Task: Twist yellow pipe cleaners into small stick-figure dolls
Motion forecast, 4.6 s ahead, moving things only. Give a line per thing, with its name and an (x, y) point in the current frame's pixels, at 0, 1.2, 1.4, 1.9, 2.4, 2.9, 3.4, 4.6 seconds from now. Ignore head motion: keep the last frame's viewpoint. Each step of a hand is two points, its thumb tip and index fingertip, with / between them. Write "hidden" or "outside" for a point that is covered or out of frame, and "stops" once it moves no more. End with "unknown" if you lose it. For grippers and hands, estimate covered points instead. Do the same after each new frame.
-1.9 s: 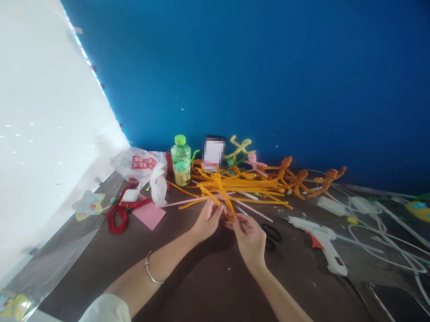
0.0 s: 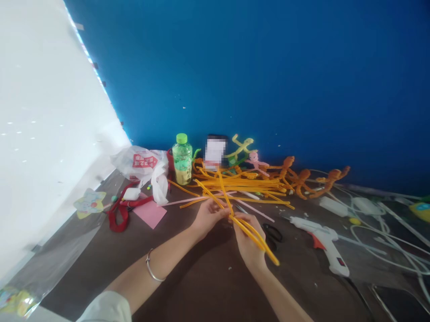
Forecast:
bunch of yellow pipe cleaners: (232, 217) (221, 221) (219, 221) (218, 222) (231, 217) (240, 227) (235, 218) (217, 220)
left hand: (231, 210)/(225, 206) (214, 191)/(220, 195) (202, 185)/(206, 201) (201, 186)/(204, 203) (204, 178)/(209, 181) (222, 222)/(238, 208) (213, 216)/(217, 216) (213, 216)/(210, 224)
right hand: (234, 220)/(235, 217) (222, 221)/(220, 228) (222, 222)/(220, 230) (220, 223)/(221, 233) (231, 218)/(229, 219) (229, 219)/(226, 218) (228, 216)/(230, 218) (234, 232)/(217, 220)

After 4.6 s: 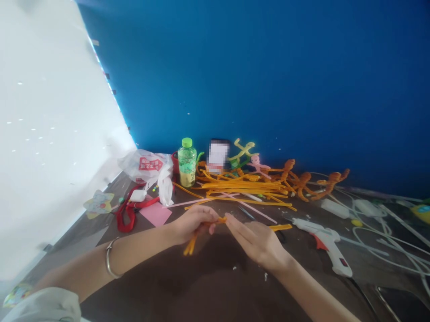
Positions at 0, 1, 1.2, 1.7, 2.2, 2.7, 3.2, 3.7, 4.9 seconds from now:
bunch of yellow pipe cleaners: (222, 220) (223, 235) (223, 234) (224, 225) (226, 233) (228, 220) (224, 216) (218, 220) (224, 216)
left hand: (218, 216)/(215, 224) (210, 227)/(214, 227) (210, 228)/(215, 227) (213, 225)/(215, 227) (223, 232)/(223, 239) (224, 222)/(227, 217) (220, 218)/(233, 207) (213, 222)/(227, 208) (225, 215)/(226, 220)
right hand: (238, 231)/(221, 220) (224, 232)/(225, 236) (222, 232)/(225, 236) (241, 229)/(225, 235) (245, 253)/(228, 242) (242, 219)/(231, 218) (231, 220)/(225, 220) (219, 224)/(217, 216) (230, 217)/(229, 216)

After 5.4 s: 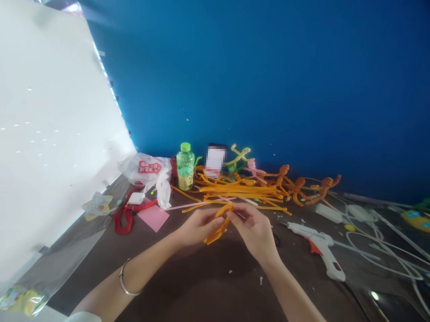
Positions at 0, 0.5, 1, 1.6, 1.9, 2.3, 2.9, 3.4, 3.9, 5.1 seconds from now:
bunch of yellow pipe cleaners: (220, 222) (223, 212) (223, 212) (216, 216) (217, 217) (217, 220) (213, 226) (211, 224) (199, 212) (199, 217)
left hand: (225, 219)/(232, 220) (222, 220)/(225, 228) (218, 216)/(221, 224) (211, 218)/(209, 220) (213, 220)/(214, 217) (216, 218)/(213, 232) (213, 221)/(203, 234) (210, 217)/(200, 230) (200, 203)/(195, 214) (201, 209)/(199, 221)
right hand: (227, 211)/(229, 210) (227, 211)/(230, 208) (227, 212)/(232, 206) (225, 219)/(219, 218) (224, 216)/(221, 216) (227, 212)/(226, 209) (222, 217)/(224, 213) (223, 214)/(221, 212) (250, 261)/(247, 260) (230, 209)/(224, 206)

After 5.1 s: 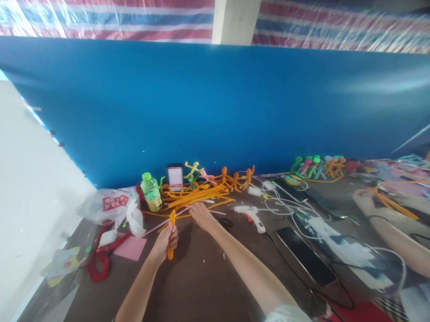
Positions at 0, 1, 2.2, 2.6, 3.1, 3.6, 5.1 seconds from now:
bunch of yellow pipe cleaners: (172, 229) (186, 210) (187, 210) (187, 211) (182, 207) (182, 208) (184, 212)
left hand: (172, 222)/(172, 233) (185, 214)/(189, 211) (186, 217)/(191, 212) (187, 218)/(190, 210) (181, 213)/(183, 215) (182, 211)/(186, 214) (178, 218)/(182, 220)
right hand: (195, 213)/(190, 212) (189, 209)/(188, 206) (191, 203)/(189, 208) (189, 201)/(189, 208) (186, 201)/(185, 208) stops

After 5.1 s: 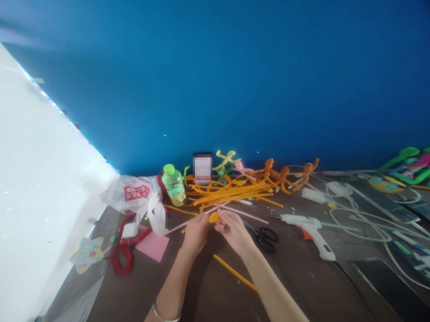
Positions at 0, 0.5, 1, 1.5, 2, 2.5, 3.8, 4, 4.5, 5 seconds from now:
left hand: (204, 221)/(209, 224) (204, 222)/(210, 222) (213, 217)/(215, 229) (212, 219)/(209, 234) (214, 218)/(218, 229) (215, 220)/(213, 236) (213, 217)/(219, 230) (213, 216)/(219, 222) (213, 218)/(218, 230) (215, 219)/(222, 215)
right hand: (219, 211)/(222, 220) (216, 212)/(218, 221) (223, 207)/(222, 211) (220, 211)/(218, 207) (224, 211)/(222, 214) (223, 216)/(221, 221) (218, 218)/(217, 216) (218, 215)/(218, 212) (222, 213)/(220, 214) (223, 211)/(224, 209)

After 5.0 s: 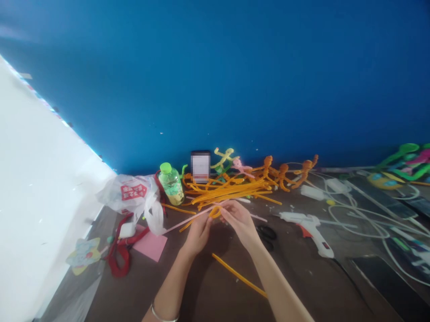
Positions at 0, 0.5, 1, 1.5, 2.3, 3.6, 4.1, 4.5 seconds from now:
bunch of yellow pipe cleaners: (214, 214) (217, 219) (223, 226) (218, 220) (206, 208) (213, 210) (215, 213) (213, 214)
single yellow pipe cleaner: (240, 276) (240, 276) (240, 276) (240, 276) (224, 262) (268, 275) (256, 260) (217, 215)
left hand: (213, 217)/(220, 213) (214, 221)/(217, 208) (222, 225)/(224, 238) (215, 220)/(215, 226) (204, 209)/(211, 214) (212, 216)/(212, 226) (213, 218)/(218, 224) (209, 217)/(213, 226)
right hand: (221, 210)/(222, 208) (222, 213)/(222, 218) (224, 220)/(224, 222) (221, 214)/(221, 222) (227, 259)/(221, 255) (217, 207)/(217, 212) (222, 208)/(221, 215) (219, 209)/(220, 217)

